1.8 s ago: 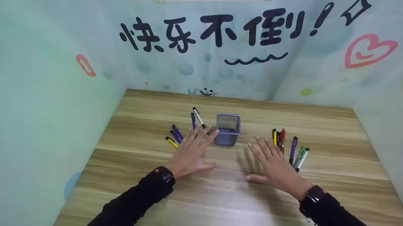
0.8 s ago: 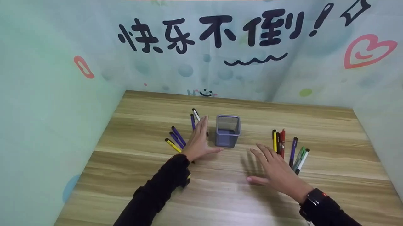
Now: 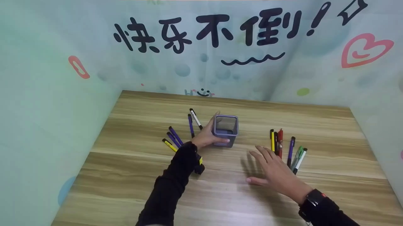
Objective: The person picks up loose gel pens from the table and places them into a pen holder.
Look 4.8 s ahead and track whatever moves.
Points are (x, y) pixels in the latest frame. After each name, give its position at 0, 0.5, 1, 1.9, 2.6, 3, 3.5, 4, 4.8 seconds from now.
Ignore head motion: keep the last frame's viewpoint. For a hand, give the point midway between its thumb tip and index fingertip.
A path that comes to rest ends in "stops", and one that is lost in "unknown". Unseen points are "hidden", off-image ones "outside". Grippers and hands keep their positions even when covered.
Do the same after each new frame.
purple mesh pen holder: (225, 131) (225, 131) (226, 131) (231, 146) (234, 160) (236, 168) stops
white pen with black grip: (300, 161) (300, 161) (300, 161) (300, 161) (300, 161) (300, 162) (302, 164) (305, 161) (284, 157)
left hand: (222, 122) (224, 125) (225, 126) (230, 140) (233, 156) (234, 164) stops
right hand: (248, 160) (246, 161) (247, 161) (250, 159) (278, 150) (299, 151) (303, 154) (305, 154) (288, 145)

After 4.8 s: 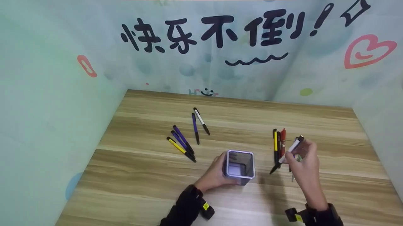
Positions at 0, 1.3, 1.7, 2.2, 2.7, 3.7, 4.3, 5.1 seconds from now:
white pen with black grip: (287, 154) (245, 157) stops
green and clear pen: (294, 173) (294, 173) (294, 173) (294, 173) (302, 153) (301, 148) (291, 147) (270, 153)
right hand: (291, 143) (257, 149) (259, 149) (282, 152) (293, 159) (299, 152) (286, 147) (263, 152)

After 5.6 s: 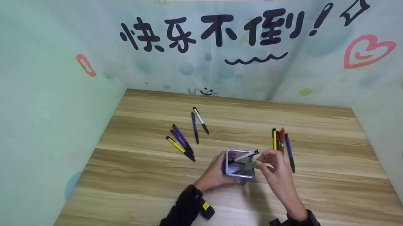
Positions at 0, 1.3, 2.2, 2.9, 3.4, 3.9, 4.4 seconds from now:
purple pen with black grip: (290, 153) (290, 153) (289, 154) (290, 154) (294, 150) (278, 151) (255, 158)
right hand: (258, 154) (274, 153) (288, 167) (290, 165) (282, 152) (267, 150) (248, 157)

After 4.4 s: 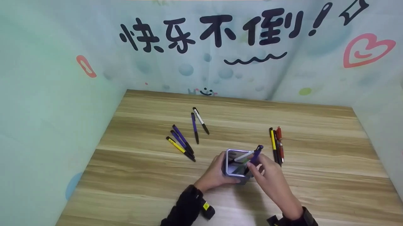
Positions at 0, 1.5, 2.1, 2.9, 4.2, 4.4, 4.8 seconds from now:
purple pen with black grip: (254, 158) (244, 164) stops
red gel pen: (280, 144) (280, 144) (280, 144) (278, 143) (286, 133) (287, 145) (278, 145)
right hand: (248, 157) (259, 149) (280, 148) (278, 153) (277, 142) (270, 147) (260, 146)

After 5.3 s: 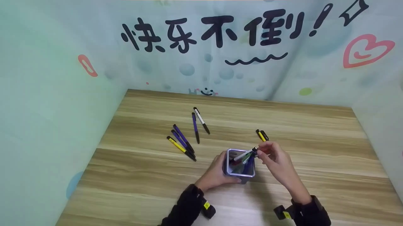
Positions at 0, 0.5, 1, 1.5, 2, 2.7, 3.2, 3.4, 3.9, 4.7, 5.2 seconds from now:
red gel pen: (259, 151) (252, 156) stops
black pen: (265, 136) (265, 136) (265, 136) (267, 145) (265, 145) (277, 139) (256, 163) (253, 165) (249, 172) stops
yellow pen with black grip: (261, 136) (261, 136) (261, 136) (261, 136) (261, 136) (261, 136) (261, 136) (261, 136) (261, 136) (258, 158) (257, 153)
right hand: (257, 145) (260, 144) (272, 147) (272, 151) (270, 152) (270, 144) (253, 155) (250, 161) (260, 152) (261, 158) (264, 156)

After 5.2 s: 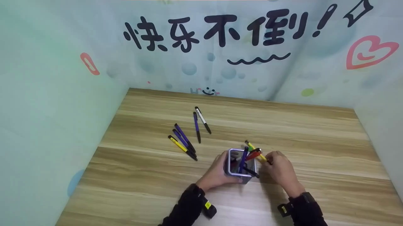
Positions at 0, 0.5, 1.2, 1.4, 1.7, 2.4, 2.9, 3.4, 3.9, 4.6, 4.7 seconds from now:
yellow pen with black grip: (259, 153) (274, 147) (250, 156) (244, 166) stops
left hand: (238, 161) (238, 162) (239, 162) (239, 161) (239, 161) (238, 161) (238, 161) (237, 159) (220, 143) (210, 122) (208, 121)
right hand: (265, 157) (273, 149) (251, 154) (248, 156) (250, 155) (263, 155) (243, 163) stops

